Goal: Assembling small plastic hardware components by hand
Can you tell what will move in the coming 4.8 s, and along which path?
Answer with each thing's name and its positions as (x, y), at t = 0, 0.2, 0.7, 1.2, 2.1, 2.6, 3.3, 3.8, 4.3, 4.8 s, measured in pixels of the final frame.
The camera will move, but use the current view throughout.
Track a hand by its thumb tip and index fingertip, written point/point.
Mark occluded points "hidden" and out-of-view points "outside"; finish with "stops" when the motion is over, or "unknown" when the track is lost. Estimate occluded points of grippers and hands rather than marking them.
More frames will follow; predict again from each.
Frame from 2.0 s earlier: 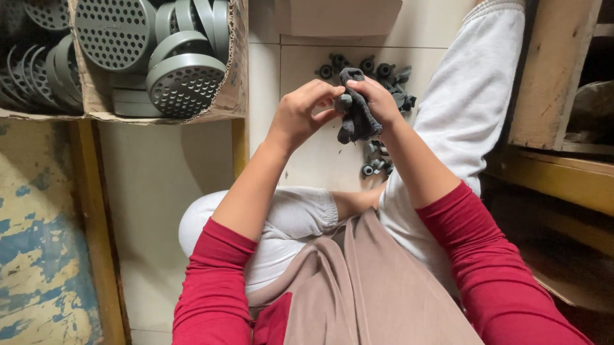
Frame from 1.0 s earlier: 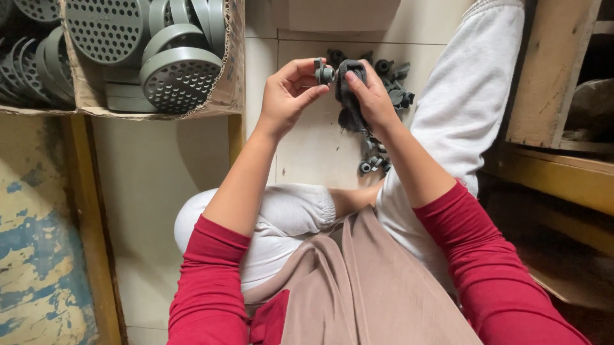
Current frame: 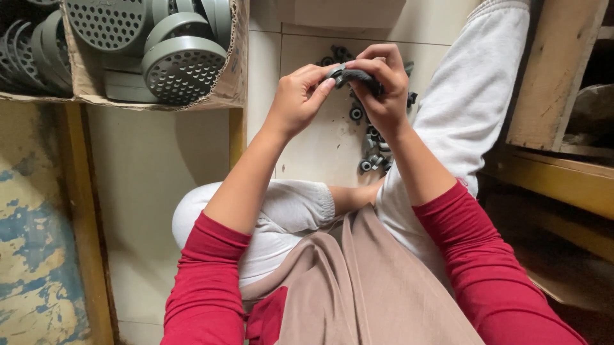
dark gray cloth: (363, 80) (359, 82) (368, 78) (358, 83) (361, 80) (376, 75) (354, 97) (359, 87) (356, 85) (353, 84)
small gray plastic fitting: (337, 76) (334, 80) (348, 84) (340, 78) (338, 78) (341, 82) (343, 84) (340, 79) (338, 78) (336, 76)
left hand: (331, 82)/(342, 67) (348, 102)/(344, 72) (352, 100)/(353, 75) (343, 93)/(344, 69) (348, 91)/(328, 77) (345, 98)/(332, 75) (340, 95)/(332, 81) (338, 84)/(333, 74) (328, 74)/(334, 68) (326, 72)/(333, 68)
right hand: (351, 72)/(348, 65) (348, 76)/(343, 73) (365, 62)/(364, 65) (354, 69)/(350, 72) (351, 68)/(348, 67) (380, 53)/(362, 48) (353, 69)/(346, 73) (353, 68)/(353, 69) (351, 69)/(354, 69) (344, 71)/(350, 74)

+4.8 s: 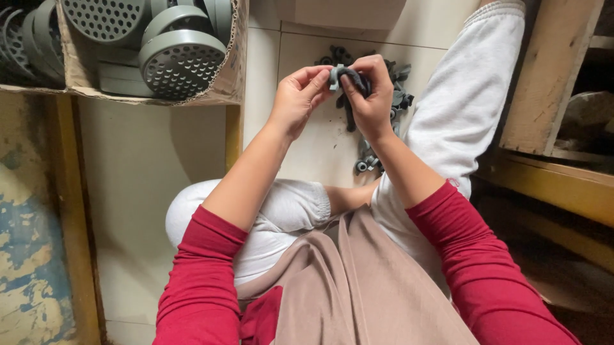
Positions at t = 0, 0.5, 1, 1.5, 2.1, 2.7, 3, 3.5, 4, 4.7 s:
dark gray cloth: (353, 86) (352, 94) (360, 109) (383, 58) (383, 17) (358, 104) (358, 102) (350, 98) (363, 88) (341, 88)
small gray plastic fitting: (336, 78) (330, 75) (336, 72) (379, 9) (377, 4) hidden hidden hidden hidden hidden
small gray plastic fitting: (325, 61) (325, 61) (325, 61) (325, 61) (325, 61) (326, 84) (324, 84) (320, 83) (306, 80) (326, 80)
left hand: (326, 73)/(332, 69) (318, 73)/(324, 69) (332, 70)/(328, 61) (325, 95)/(327, 67) (327, 107)/(327, 80) (322, 111)/(322, 88) (326, 107)/(327, 99) (326, 86)/(327, 75) (309, 96)/(316, 88) (331, 89)/(323, 71)
right hand: (345, 73)/(350, 76) (335, 85)/(342, 83) (362, 72)/(346, 57) (384, 14)/(378, 2) outside (356, 96)/(347, 81) (355, 86)/(346, 71) (345, 87)/(342, 72) (359, 77)/(359, 62) (347, 68)/(336, 60)

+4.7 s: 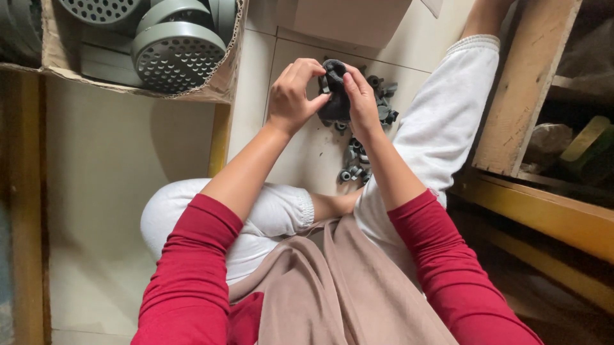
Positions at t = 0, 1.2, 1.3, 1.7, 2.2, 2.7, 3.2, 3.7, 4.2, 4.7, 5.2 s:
dark gray cloth: (336, 94) (346, 89) (346, 89) (349, 98) (355, 102) (351, 103) (359, 81) (366, 82) (362, 80) (359, 82) (359, 85)
small gray plastic fitting: (324, 83) (329, 80) (330, 80) (341, 82) (347, 90) (341, 72) (337, 73) (340, 80) (344, 83) (336, 73) (325, 67)
left hand: (326, 94)/(321, 75) (332, 78)/(328, 84) (334, 81)/(330, 81) (346, 94)/(341, 80) (345, 93)/(343, 85) (333, 77)/(335, 73) (338, 80)/(331, 64) (335, 76)/(337, 68) (345, 113)/(349, 89) (336, 73)/(330, 87) (321, 72)/(319, 63)
right hand: (344, 74)/(333, 66) (333, 91)/(342, 74) (336, 91)/(345, 76) (351, 84)/(355, 84) (361, 75)/(347, 80) (353, 79)/(345, 85) (356, 77)/(350, 62) (379, 69)/(376, 57) (361, 72)/(354, 69) (354, 73)/(356, 72) (367, 69)/(364, 64)

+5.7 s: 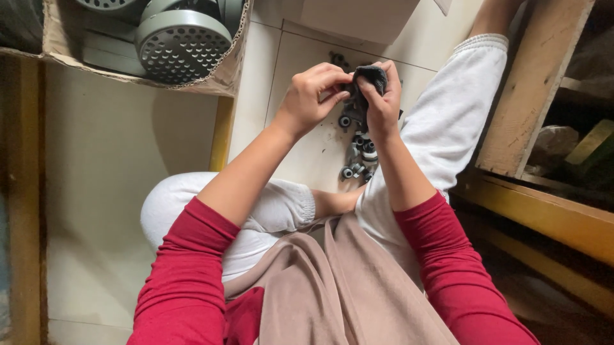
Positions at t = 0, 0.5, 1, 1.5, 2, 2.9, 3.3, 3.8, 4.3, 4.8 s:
dark gray cloth: (368, 84) (361, 101) (358, 98) (371, 79) (366, 85) (377, 100) (363, 108) outside (378, 110) (350, 112)
small gray plastic fitting: (351, 82) (353, 80) (344, 68) (347, 67) (351, 72) (353, 76) (364, 72) hidden hidden hidden
small gray plastic fitting: hidden hidden hidden hidden hidden hidden hidden hidden (349, 118) (331, 99)
left hand: (348, 92)/(351, 80) (346, 87)/(353, 73) (336, 73)/(340, 65) (345, 80)/(337, 71) (344, 80)/(349, 70) (348, 82)/(351, 70) (341, 82)/(332, 79) (344, 147)/(357, 132) (340, 122)/(344, 120) (330, 110)/(328, 97)
right hand: (361, 77)/(373, 80) (365, 72)/(361, 73) (354, 83)/(360, 83) (356, 77)/(363, 72) (361, 77)/(365, 79) (406, 61)/(361, 64) (371, 73)/(355, 65) outside (382, 93)/(376, 83) (353, 108)/(355, 78)

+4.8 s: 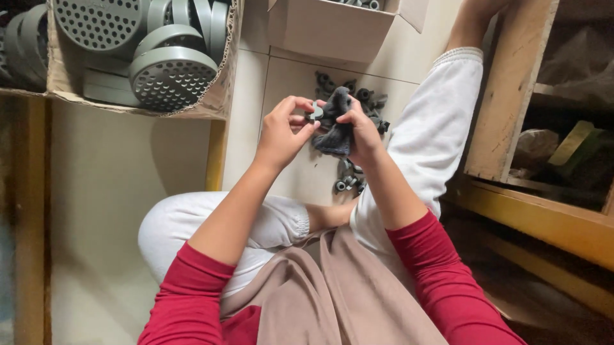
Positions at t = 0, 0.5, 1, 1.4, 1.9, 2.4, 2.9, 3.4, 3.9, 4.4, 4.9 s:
dark gray cloth: (336, 125) (336, 120) (325, 120) (329, 120) (333, 112) (338, 111) (338, 118) (338, 111) (340, 113) (333, 120) (338, 113)
small gray plastic fitting: (315, 113) (315, 106) (316, 99) (316, 100) (318, 99) (327, 98) (328, 106) (322, 98) (326, 100) (310, 120) (325, 106)
left hand: (315, 124)/(312, 112) (305, 109)/(303, 101) (316, 111)/(314, 91) (316, 109)/(315, 91) (315, 110)/(312, 91) (318, 103)/(323, 89) (330, 124)/(327, 89) (318, 108)/(317, 92) (324, 113)/(322, 89) (311, 115)/(315, 114) (326, 117)/(323, 91)
right hand: (338, 120)/(338, 93) (341, 107)/(334, 92) (332, 106)/(325, 92) (336, 104)/(324, 91) (333, 106)/(335, 87) (332, 106)/(336, 85) (338, 104)/(334, 93) (353, 92)/(335, 87) (332, 108)/(335, 97) (311, 129)/(319, 108) (334, 108)/(337, 104)

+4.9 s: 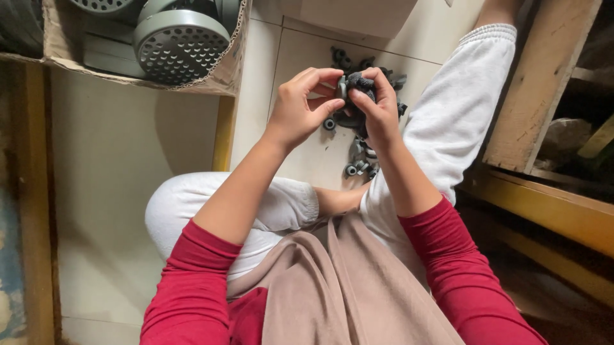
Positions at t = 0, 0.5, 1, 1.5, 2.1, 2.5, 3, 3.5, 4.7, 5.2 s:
small gray plastic fitting: (342, 88) (346, 83) (343, 73) (342, 74) (340, 73) (336, 77) (333, 80) (325, 76) (346, 83) (345, 80)
left hand: (343, 101)/(342, 72) (340, 92)/(341, 64) (335, 81)/(338, 55) (334, 83)/(336, 50) (332, 85)/(339, 53) (327, 82)/(336, 55) (324, 78)/(337, 56) (318, 68)/(326, 58) (345, 100)/(344, 70) (342, 92)/(336, 86)
right hand: (353, 90)/(355, 87) (361, 83)/(369, 65) (348, 101)/(350, 98) (359, 90)/(354, 74) (343, 90)/(350, 65) (342, 92)/(347, 71) (341, 90)/(344, 73) (350, 92)/(354, 76) (364, 78)/(356, 85) (343, 92)/(353, 76)

